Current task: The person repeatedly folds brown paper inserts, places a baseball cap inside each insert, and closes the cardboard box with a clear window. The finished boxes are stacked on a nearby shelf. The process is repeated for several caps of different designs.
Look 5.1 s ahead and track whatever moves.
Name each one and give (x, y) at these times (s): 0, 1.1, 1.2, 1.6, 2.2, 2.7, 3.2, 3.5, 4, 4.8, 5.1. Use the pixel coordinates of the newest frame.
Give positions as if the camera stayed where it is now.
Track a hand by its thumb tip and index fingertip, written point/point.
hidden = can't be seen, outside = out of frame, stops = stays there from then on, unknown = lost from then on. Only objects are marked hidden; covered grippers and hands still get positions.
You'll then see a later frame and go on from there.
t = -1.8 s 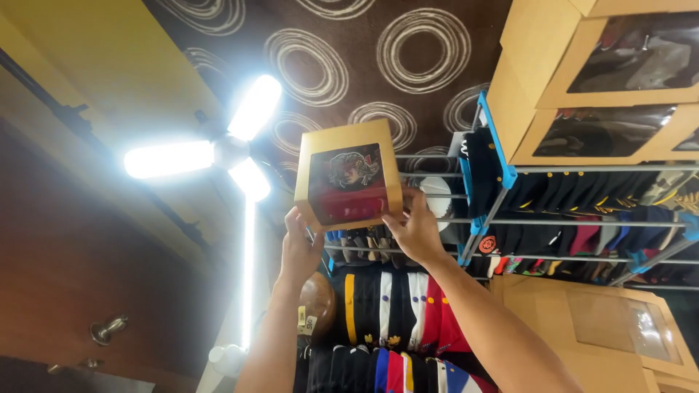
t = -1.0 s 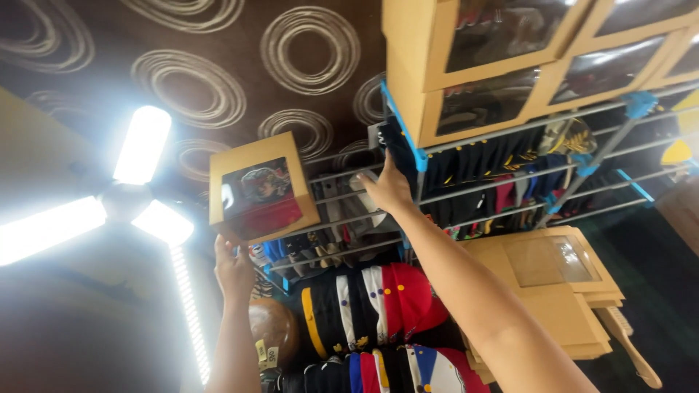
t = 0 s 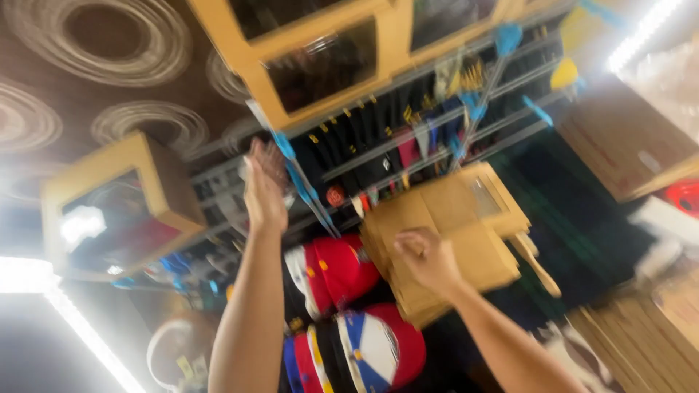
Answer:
brown cardboard window box: (446, 240) (446, 240) (446, 240) (446, 240) (435, 243) (452, 239) (434, 232) (455, 247) (448, 250) (431, 265) (438, 277)
left hand: (246, 158)/(257, 142) (351, 362)/(319, 349) (347, 370)/(318, 358) (362, 369)/(342, 351) (407, 298)/(383, 287) (394, 294)/(391, 279) (412, 270)/(430, 245) (432, 279)/(437, 280) (424, 268)/(418, 243) (418, 285)/(400, 253) (431, 301)/(431, 277)
right hand: (399, 245)/(396, 238) (453, 280)/(454, 266) (427, 303)/(428, 300) (430, 299)/(439, 283) (465, 266)/(485, 239) (487, 256)/(493, 249) (437, 253)/(448, 247) (439, 250)/(458, 212) (453, 272)/(452, 207) (422, 275)/(421, 246) (430, 274)/(428, 253)

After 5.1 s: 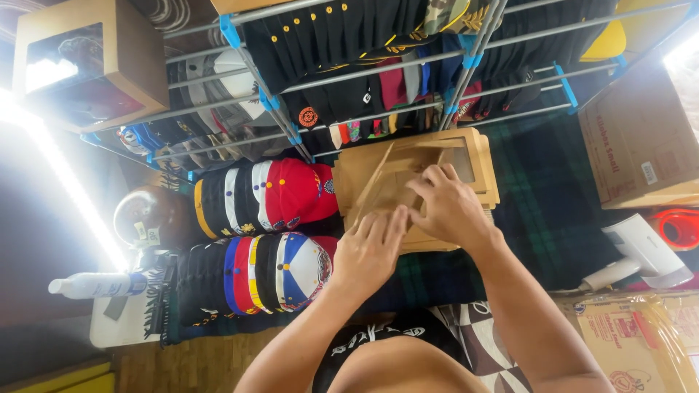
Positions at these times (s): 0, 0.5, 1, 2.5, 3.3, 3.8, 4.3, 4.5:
brown cardboard window box: (395, 191) (385, 214) (395, 202) (408, 200) (403, 204) stops
left hand: (397, 234)/(404, 211) (416, 257)/(399, 221) (360, 214)/(341, 197) (418, 217)/(403, 210) (365, 198)/(361, 170) (361, 221)/(390, 196) (382, 199)/(376, 197) (383, 199)/(381, 194)
right hand: (410, 214)/(415, 195) (440, 208)/(422, 216) (429, 213)/(435, 205) (420, 198)/(434, 161) (405, 212)/(400, 196) (384, 224)/(385, 214) (381, 231)/(392, 230) (377, 228)/(391, 230)

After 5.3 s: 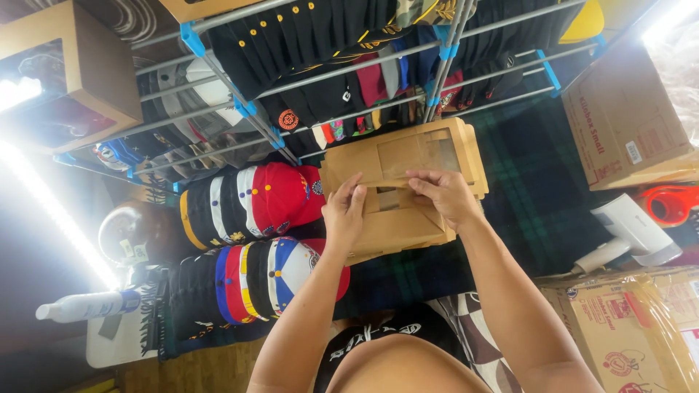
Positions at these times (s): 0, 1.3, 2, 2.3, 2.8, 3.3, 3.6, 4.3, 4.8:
brown cardboard window box: (395, 213) (394, 191) (394, 211) (373, 207) (379, 212) (368, 207) (386, 198) (386, 203) (394, 206)
white, blue and red embroidered cap: (300, 273) (300, 273) (300, 273) (300, 273) (300, 273) (300, 273) (300, 273) (300, 273) (299, 290)
left hand: (361, 186)/(361, 174) (384, 218)/(362, 157) (326, 244)/(300, 217) (345, 236)/(333, 223) (322, 225)/(331, 196) (332, 218)/(324, 191) (354, 210)/(339, 179) (351, 203)/(348, 173) (304, 283)/(288, 272)
right hand: (408, 182)/(407, 173) (470, 219)/(472, 220) (437, 223)/(434, 200) (414, 206)/(419, 195) (430, 201)/(429, 201) (412, 212)/(417, 205) (430, 212)/(430, 174) (427, 218)/(414, 169) (417, 210)/(430, 168)

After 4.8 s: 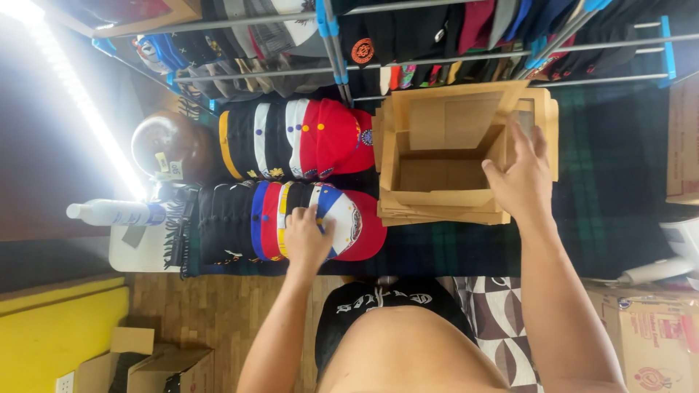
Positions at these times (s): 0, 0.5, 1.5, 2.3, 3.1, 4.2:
brown cardboard window box: (448, 158) (455, 173) (455, 173) (440, 161) (441, 161) (447, 168)
white, blue and red embroidered cap: (347, 224) (343, 230) (451, 195) (497, 147) (520, 160) (543, 159)
left hand: (332, 221)/(316, 206) (344, 232)/(332, 210) (394, 138)/(383, 112) (391, 173)/(401, 155) (390, 183)/(407, 152) (409, 171)/(412, 140)
right hand: (485, 165)/(510, 122) (391, 252)/(390, 245) (506, 214)/(490, 199) (478, 172)/(480, 163) (483, 183)/(473, 174) (497, 172)/(507, 145)

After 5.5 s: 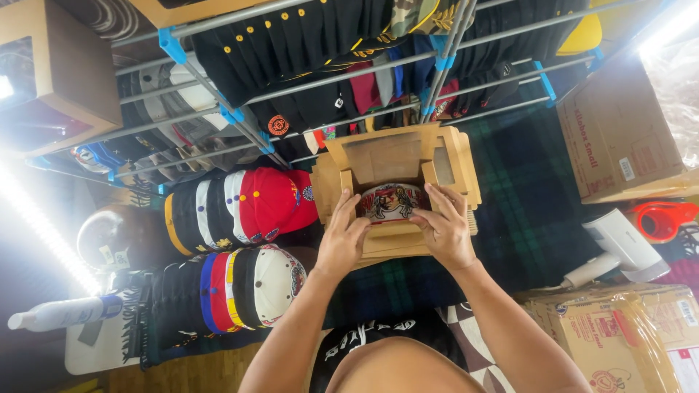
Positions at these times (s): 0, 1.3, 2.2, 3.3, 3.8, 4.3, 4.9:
brown cardboard window box: (390, 196) (382, 199) (384, 198) (391, 189) (389, 192) (382, 226) (170, 137)
white, blue and red embroidered cap: (391, 203) (391, 203) (391, 203) (391, 203) (391, 203) (357, 240) (76, 189)
left hand: (368, 222)/(366, 222) (351, 211)/(343, 204) (345, 218)/(348, 220) (386, 211)/(389, 211) (378, 211)/(369, 193) (356, 250)/(344, 223) (233, 220)/(199, 204)
right hand: (410, 216)/(415, 211) (421, 201)/(418, 193) (425, 211)/(425, 203) (429, 203)/(427, 201) (426, 195)/(433, 182) (422, 214)/(440, 199) (309, 175)/(322, 117)

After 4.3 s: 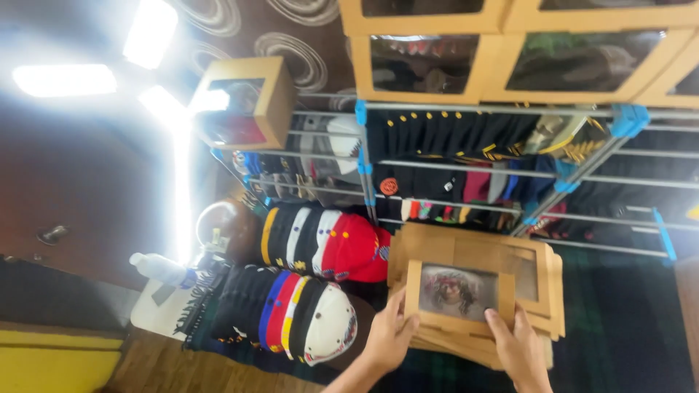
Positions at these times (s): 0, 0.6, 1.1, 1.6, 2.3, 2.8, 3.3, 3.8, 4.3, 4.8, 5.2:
brown cardboard window box: (457, 300) (344, 168) (355, 103) (379, 95) (379, 125) stops
white, blue and red embroidered cap: (453, 293) (361, 183) (371, 119) (385, 104) (382, 122) stops
brown cardboard window box: (481, 278) (481, 278) (481, 278) (481, 278) (481, 278) (517, 304) (535, 302) (532, 281) (551, 312) (532, 312) (537, 316)
left hand: (416, 316)/(412, 286) (330, 244)/(309, 221) (336, 152)/(329, 124) (356, 128)/(352, 105) (309, 198)/(309, 189) (424, 322)/(414, 308) (420, 298)/(418, 300) (546, 333)/(551, 292) (505, 339)/(520, 310) (462, 303)/(466, 289) (466, 311)/(476, 297)
right hand: (491, 308)/(511, 303) (409, 230)/(438, 190) (408, 159)/(437, 131) (427, 146)/(443, 143) (502, 341)/(503, 338) (521, 342)/(545, 333) (552, 323)/(581, 328) (514, 316)/(503, 303) (541, 321)/(563, 277) (515, 313)/(520, 286) (516, 319)/(523, 297)

